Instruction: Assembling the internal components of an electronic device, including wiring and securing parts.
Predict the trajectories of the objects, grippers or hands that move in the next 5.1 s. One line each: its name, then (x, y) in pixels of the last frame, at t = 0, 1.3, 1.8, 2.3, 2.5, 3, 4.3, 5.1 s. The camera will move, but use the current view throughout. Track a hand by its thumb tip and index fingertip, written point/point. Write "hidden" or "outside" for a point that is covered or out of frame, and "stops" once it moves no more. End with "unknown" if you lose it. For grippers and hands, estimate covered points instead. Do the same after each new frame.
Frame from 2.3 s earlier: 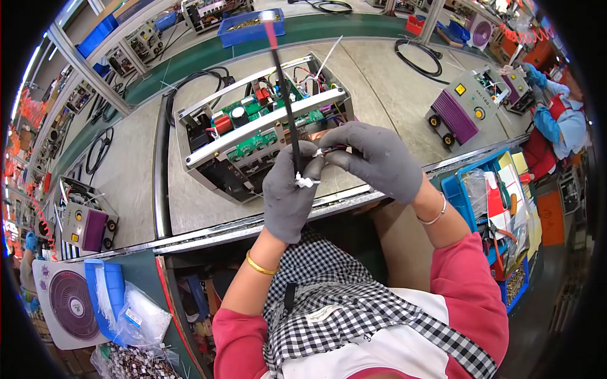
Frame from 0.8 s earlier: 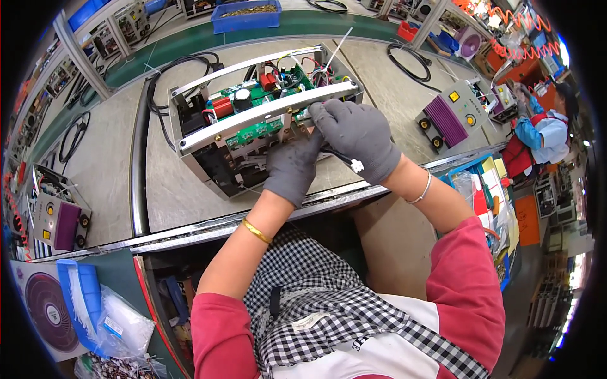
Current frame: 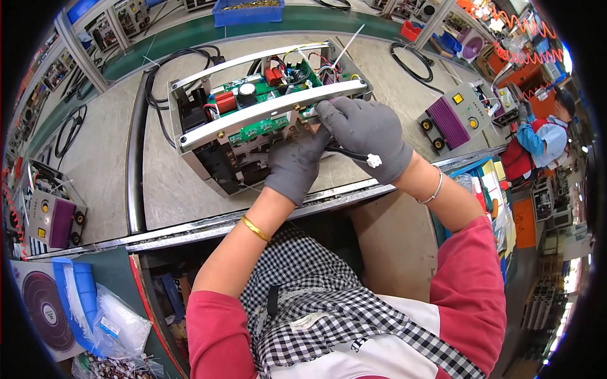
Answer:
black sleeved cable with white connectors: (338, 150) (267, 183) (269, 160) (264, 151) (262, 149) (265, 145) (263, 156) (263, 159)
bunch of white zip ties: hidden (291, 198) (289, 168) (288, 162) (286, 160) (289, 155) (291, 163) (294, 165)
twisted multicolored wire with white connector: hidden (329, 129) (333, 130) (313, 119) (312, 120) (323, 118) (325, 126) (330, 127)
left hand: (307, 145)/(323, 121) (309, 185)/(305, 172) (308, 162)/(309, 162) (301, 154)/(293, 138) (299, 154)/(297, 154) (303, 150)/(300, 157) (299, 162)/(298, 143) (300, 163)/(301, 139)
right hand: (334, 127)/(322, 106) (318, 155)/(314, 163) (317, 164)/(313, 148) (309, 133)/(306, 125) (307, 134)/(305, 126) (316, 132)/(315, 128) (321, 136)/(316, 135) (323, 139)/(320, 139)

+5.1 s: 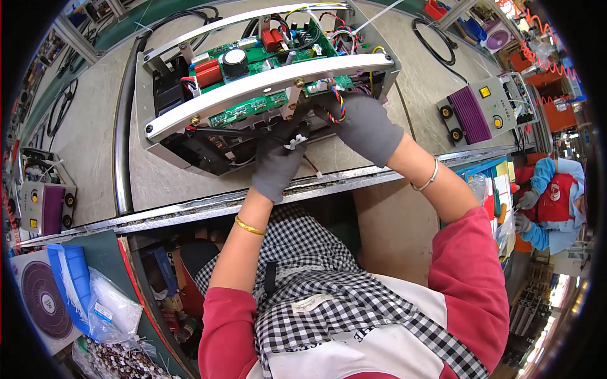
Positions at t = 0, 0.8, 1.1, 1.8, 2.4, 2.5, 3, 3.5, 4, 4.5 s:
black sleeved cable with white connectors: (260, 134) (260, 133) (260, 132) (262, 123) (325, 157) (343, 151) (372, 112) (402, 71) (439, 94) (432, 76)
bunch of white zip ties: (295, 142) (295, 143) (295, 142) (295, 136) (347, 202) (348, 202) (284, 144) (280, 140) (275, 129) (225, 131)
left hand: (303, 141)/(305, 114) (305, 139)/(305, 113) (303, 140)/(304, 115) (302, 135)/(301, 105) (358, 211)/(358, 190) (359, 207)/(355, 182) (304, 136)/(303, 119) (300, 122)/(294, 96) (302, 114)/(317, 119) (228, 100)/(229, 73)
right hand: (331, 115)/(328, 115) (332, 117)/(327, 108) (332, 118)/(328, 116) (324, 114)/(321, 113) (335, 178)/(320, 164) (349, 165)/(332, 156) (362, 89)/(370, 81) (366, 99)/(371, 90) (356, 101)/(353, 84) (346, 83)/(350, 75)

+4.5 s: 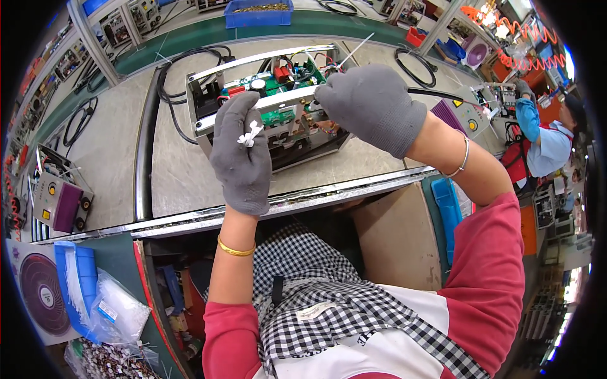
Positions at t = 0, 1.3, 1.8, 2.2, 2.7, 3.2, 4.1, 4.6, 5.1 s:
black sleeved cable with white connectors: (396, 90) (319, 166) (272, 163) (279, 154) (283, 136) (291, 130) (295, 132) stops
bunch of white zip ties: (250, 135) (255, 169) (269, 193) (278, 174) (266, 164) (269, 114) (288, 122) (277, 155) (268, 142)
twisted multicolored wire with white connector: (331, 115) (331, 115) (331, 115) (331, 115) (331, 115) (314, 117) stops
white zip tie: hidden hidden hidden hidden hidden hidden hidden (303, 152) (314, 141)
left hand: (254, 113)/(254, 95) (278, 149)/(276, 134) (293, 183)/(288, 182) (287, 169)/(286, 156) (283, 156)/(276, 140) (297, 109)/(279, 92) (298, 117)/(279, 77) (281, 138)/(266, 111) (286, 130)/(271, 112)
right hand: (335, 104)/(337, 98) (322, 206)/(320, 195) (279, 190)/(273, 180) (303, 170)/(297, 152) (295, 142)/(296, 142) (296, 133)/(299, 144) (326, 133)/(320, 123) (333, 152)/(327, 147) (339, 173)/(340, 175)

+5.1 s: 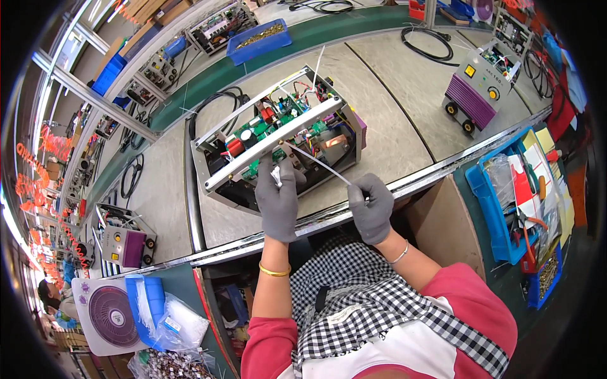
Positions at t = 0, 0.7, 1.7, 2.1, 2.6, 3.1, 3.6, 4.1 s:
bunch of white zip ties: (277, 176) (272, 167) (279, 182) (264, 179) (265, 181) (265, 181) (289, 177) (291, 177)
white zip tie: (321, 164) (306, 163) (294, 150) (300, 159) (301, 160) (299, 160) (300, 158) (305, 155)
left hand: (287, 163)/(275, 148) (288, 154)/(293, 164) (289, 164)/(285, 154) (287, 160)/(287, 151) (288, 159)/(286, 152) (287, 160)/(286, 152) (301, 161)/(276, 151) (297, 158)/(253, 148)
right hand: (352, 189)/(353, 189) (324, 183)/(322, 183) (304, 161)/(310, 156) (314, 164)/(313, 151) (311, 166)/(316, 154) (309, 166)/(315, 155) (318, 177)/(316, 170) (323, 163)/(319, 159)

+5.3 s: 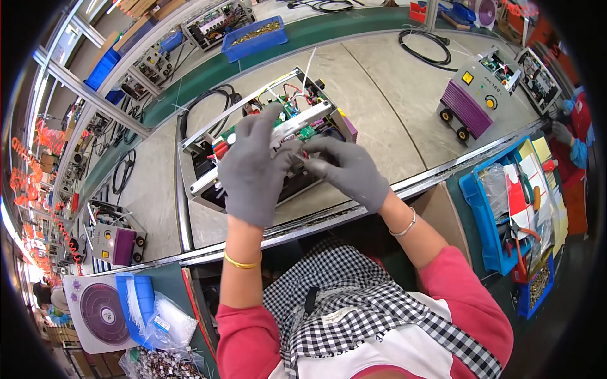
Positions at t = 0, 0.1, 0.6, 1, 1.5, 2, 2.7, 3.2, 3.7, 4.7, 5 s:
bunch of white zip ties: (283, 138) (285, 132) (304, 131) (295, 123) (236, 87) (289, 81) (289, 79) (283, 77) (276, 81) (293, 96) (292, 102)
white zip tie: (303, 158) (302, 161) (316, 156) (305, 151) (330, 68) (302, 76) (305, 74) (294, 76) (293, 80) (304, 94) (306, 98)
left hand: (286, 146)/(267, 112) (291, 149)/(287, 110) (294, 140)/(284, 115) (296, 137)/(287, 109) (260, 94)/(264, 88) (302, 100)/(299, 101) (301, 102)/(297, 101) (299, 99)/(298, 99) (294, 101)/(293, 100) (296, 113)/(293, 106) (294, 116)/(290, 105)
right hand: (312, 160)/(309, 152) (304, 166)/(304, 164) (314, 136)/(312, 142) (311, 124)/(306, 116) (354, 36)/(350, 42) (296, 57)/(304, 66) (314, 140)/(300, 135) (308, 136)/(300, 131) (309, 144)/(297, 144) (297, 106)/(296, 96) (304, 100)/(302, 91)

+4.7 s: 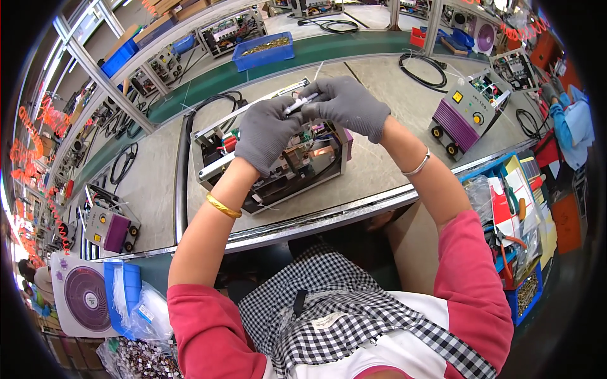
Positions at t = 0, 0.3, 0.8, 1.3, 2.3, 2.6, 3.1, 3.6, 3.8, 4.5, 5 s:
bunch of white zip ties: (300, 102) (298, 108) (212, 105) (245, 183) (275, 217) (297, 212) (288, 185) (281, 185) stops
white zip tie: (310, 100) (312, 104) (307, 132) (316, 154) stops
white zip tie: hidden hidden hidden hidden (295, 218) (321, 207) (321, 162) (316, 160) (314, 158) (313, 162) (311, 163)
left hand: (301, 117)/(299, 111) (299, 120)/(296, 111) (239, 102)/(251, 89) (225, 151)/(237, 134) (253, 190)/(261, 181) (280, 185)/(288, 185) (304, 172)/(301, 181) (291, 174)/(296, 185) (291, 171)/(296, 182) (288, 173)/(295, 186) (288, 175)/(295, 186)
right hand: (303, 110)/(303, 103) (310, 105)/(309, 98) (317, 158)/(315, 152) (307, 200)/(298, 202) (299, 219)/(301, 209) (324, 200)/(327, 194) (347, 159)/(345, 151) (334, 158)/(333, 149) (330, 161)/(327, 151) (329, 162)/(326, 152) (326, 164)/(322, 154)

